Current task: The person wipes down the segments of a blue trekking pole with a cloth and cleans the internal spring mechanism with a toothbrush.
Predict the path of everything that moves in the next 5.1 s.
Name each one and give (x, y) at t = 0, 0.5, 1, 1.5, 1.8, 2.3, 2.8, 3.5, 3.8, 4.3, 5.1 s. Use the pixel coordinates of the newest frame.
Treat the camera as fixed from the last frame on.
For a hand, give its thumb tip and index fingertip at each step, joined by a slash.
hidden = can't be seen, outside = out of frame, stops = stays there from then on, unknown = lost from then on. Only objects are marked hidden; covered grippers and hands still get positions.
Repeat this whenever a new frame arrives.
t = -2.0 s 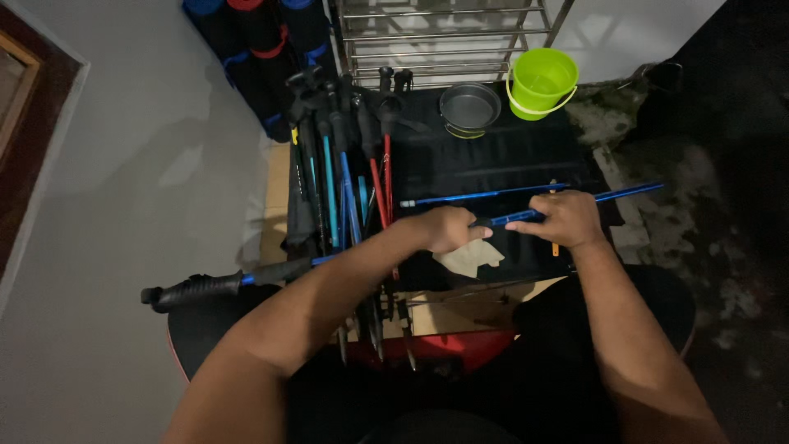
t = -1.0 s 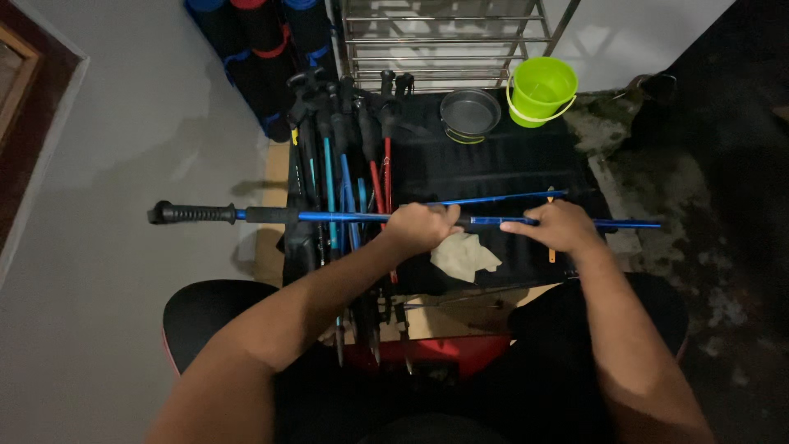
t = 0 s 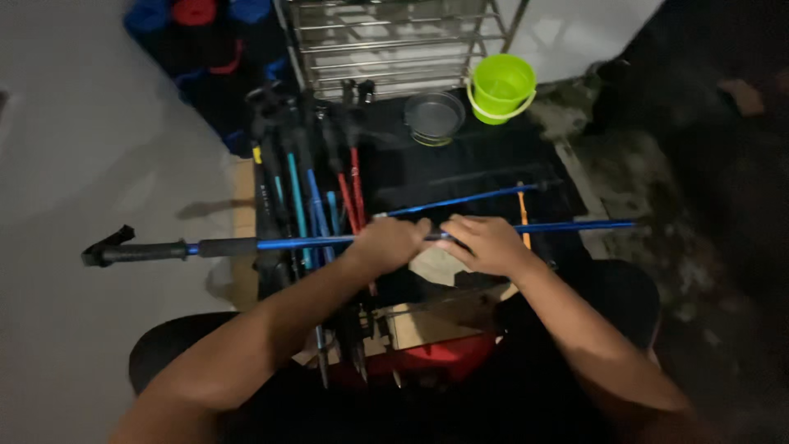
blue trekking pole upper section with black grip: (265, 244) (260, 265) (252, 292) (254, 296) (254, 292) (253, 302) (248, 287) (244, 290) (240, 291) (241, 279) (241, 279)
blue pole middle segment with spring: (524, 229) (531, 230) (543, 214) (543, 217) (541, 223) (528, 217) (545, 236) (547, 245) (547, 240) (555, 240) (549, 230)
left hand: (430, 248)/(421, 232) (417, 256)/(405, 251) (434, 256)/(423, 256) (424, 259)/(410, 266) (424, 268)/(408, 265) (419, 264)/(406, 268) (419, 273)/(402, 272) (418, 275)/(407, 274) (414, 274)/(402, 278) (415, 271)/(399, 273) (410, 262)/(402, 262)
right hand: (438, 245)/(442, 232) (434, 252)/(442, 244) (441, 253)/(461, 240) (446, 260)/(469, 249) (433, 269)/(472, 250) (431, 258)/(462, 244) (436, 270)/(454, 261) (434, 273)/(459, 263) (432, 273)/(467, 262) (429, 273)/(449, 266) (430, 261)/(454, 258)

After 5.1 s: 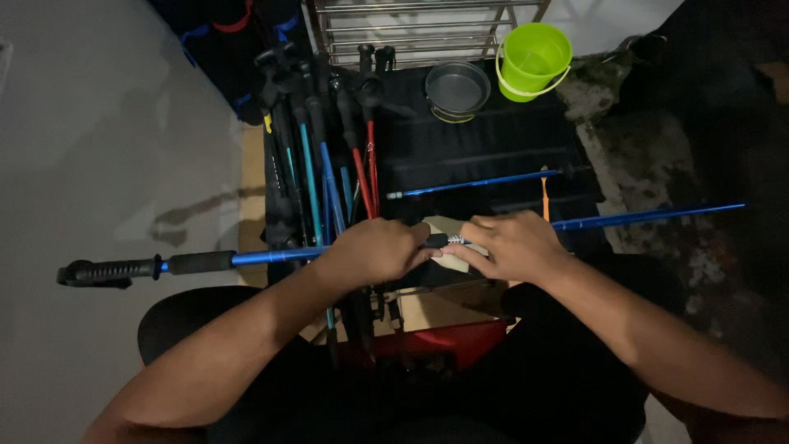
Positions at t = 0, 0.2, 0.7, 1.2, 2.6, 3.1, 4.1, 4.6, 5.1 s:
blue trekking pole upper section with black grip: (253, 258) (254, 252) (270, 218) (275, 210) (289, 195) (365, 164) (401, 160) (416, 168) (404, 171)
blue pole middle segment with spring: (586, 223) (580, 221) (552, 188) (553, 198) (584, 158) (546, 205) (548, 200) (540, 186) (429, 178)
left hand: (431, 249)/(421, 247) (429, 247)/(418, 243) (416, 213)/(411, 203) (421, 216)/(414, 210) (445, 184)/(439, 155) (468, 162)/(492, 131) (454, 148)/(475, 123) (417, 176)/(423, 163) (433, 206)/(436, 196)
right hand: (451, 249)/(477, 246) (450, 248)/(483, 239) (433, 210)/(454, 206) (431, 213)/(459, 211) (467, 187)/(491, 185) (453, 217)/(469, 217) (449, 216)/(463, 212) (451, 215)/(458, 210) (407, 293)/(417, 276)

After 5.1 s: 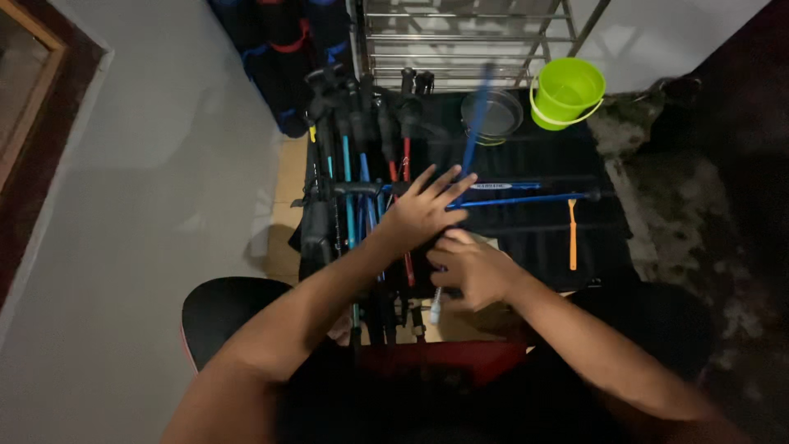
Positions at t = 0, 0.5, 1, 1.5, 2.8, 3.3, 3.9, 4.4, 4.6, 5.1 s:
blue pole middle segment with spring: (464, 191) (371, 205) (355, 213) (370, 225) (365, 223) (356, 228) (365, 228) (363, 224) (358, 223) (362, 216)
cream cleaning cloth: (487, 243) (487, 243) (483, 229) (504, 198) (512, 197) (506, 208) (480, 212) (492, 227) (514, 202) (490, 228)
left hand: (466, 217)/(470, 208) (421, 213)/(433, 202) (403, 213)/(410, 200) (409, 225)/(415, 213) (405, 221)/(404, 209) (404, 221)/(405, 208) (419, 230)/(418, 222) (427, 233)/(429, 223) (417, 230)/(421, 220) (427, 227)/(431, 219)
right hand: (434, 299)/(445, 283) (489, 220)/(482, 205) (487, 247)/(490, 216) (504, 218)/(515, 185) (523, 182)/(518, 193) (513, 203)/(514, 197) (483, 235)/(484, 213) (504, 198)/(496, 208) (528, 189)/(533, 186) (488, 210)/(483, 211)

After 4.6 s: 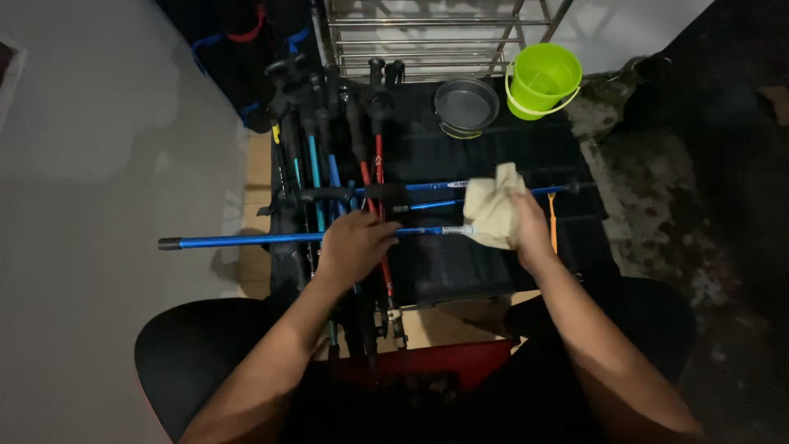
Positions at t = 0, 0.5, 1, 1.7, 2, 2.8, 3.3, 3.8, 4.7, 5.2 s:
blue pole middle segment with spring: (328, 237) (331, 229) (332, 239) (357, 226) (379, 235) (393, 238) stops
cream cleaning cloth: (493, 207) (469, 235) (471, 190) (457, 234) (455, 217) (518, 164) (538, 70) (533, 74) (526, 82) (528, 74)
left hand: (393, 240)/(396, 229) (402, 237)/(407, 228) (398, 233)/(398, 227) (419, 239)/(410, 232) (401, 238)/(372, 242) (409, 248)/(392, 240) (417, 249)/(397, 243) (418, 250)/(399, 251) (417, 247)/(397, 248) (416, 248)/(393, 248)
right hand: (507, 190)/(512, 184) (467, 212)/(462, 212) (479, 215)/(476, 196) (457, 227)/(466, 222) (465, 222)/(473, 215) (514, 130)/(518, 130) (544, 51)/(555, 48) (527, 73)/(536, 62) (519, 89)/(529, 53) (534, 79)/(533, 66)

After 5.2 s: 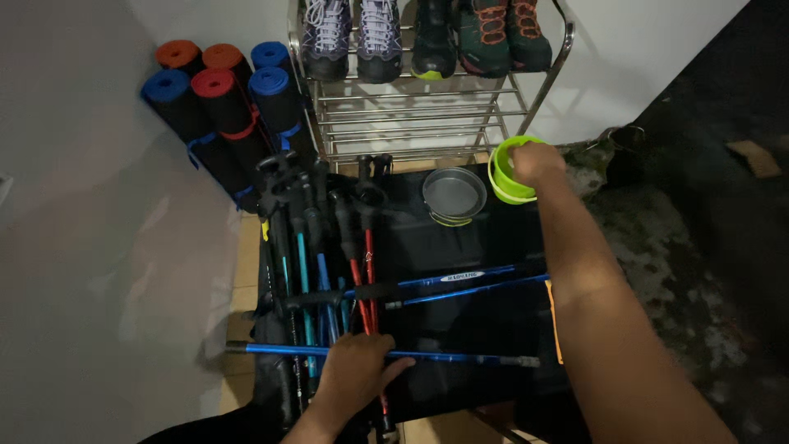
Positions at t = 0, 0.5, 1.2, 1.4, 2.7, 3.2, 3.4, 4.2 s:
blue pole middle segment with spring: (382, 354) (376, 347) (395, 349) (400, 355) (393, 354) (388, 346) (396, 345) (445, 327)
cream cleaning cloth: (512, 165) (529, 177) (449, 336) (458, 332) (496, 313) (433, 342) (460, 342) (529, 298)
left hand: (411, 362)/(386, 361) (397, 355)/(382, 350) (399, 359)/(398, 343) (408, 362)/(407, 353) (398, 359)/(394, 348) (398, 353)/(392, 339) (404, 353)/(400, 344) (367, 359)/(346, 357)
right hand: (518, 170)/(516, 157) (519, 178)/(536, 156) (440, 336)/(450, 322) (451, 326)/(459, 314) (481, 303)/(495, 307) (435, 359)/(426, 327) (456, 359)/(444, 328) (512, 301)/(533, 288)

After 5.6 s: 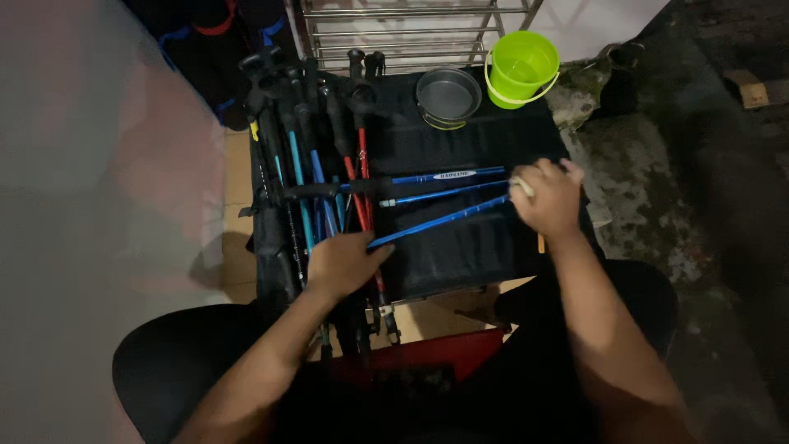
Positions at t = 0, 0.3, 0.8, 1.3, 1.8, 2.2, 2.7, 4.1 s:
blue pole middle segment with spring: (459, 216) (480, 214) (485, 211) (467, 221) (471, 125) (408, 182) (399, 225) (381, 239)
cream cleaning cloth: (523, 187) (453, 223) (458, 218) (464, 220) (462, 186) (435, 210) (452, 209) (436, 223)
left hand: (390, 253)/(372, 255) (414, 257)/(406, 252) (409, 246)/(402, 270) (402, 266)/(392, 274) (443, 261)/(443, 242) (408, 232)/(404, 214) (386, 241)/(374, 227) (384, 241)/(383, 237)
right hand: (511, 185)/(519, 178) (438, 224)/(443, 218) (438, 220)/(447, 212) (448, 215)/(456, 211) (442, 190)/(470, 185) (423, 228)/(434, 187) (446, 222)/(461, 196) (434, 226)/(436, 214)

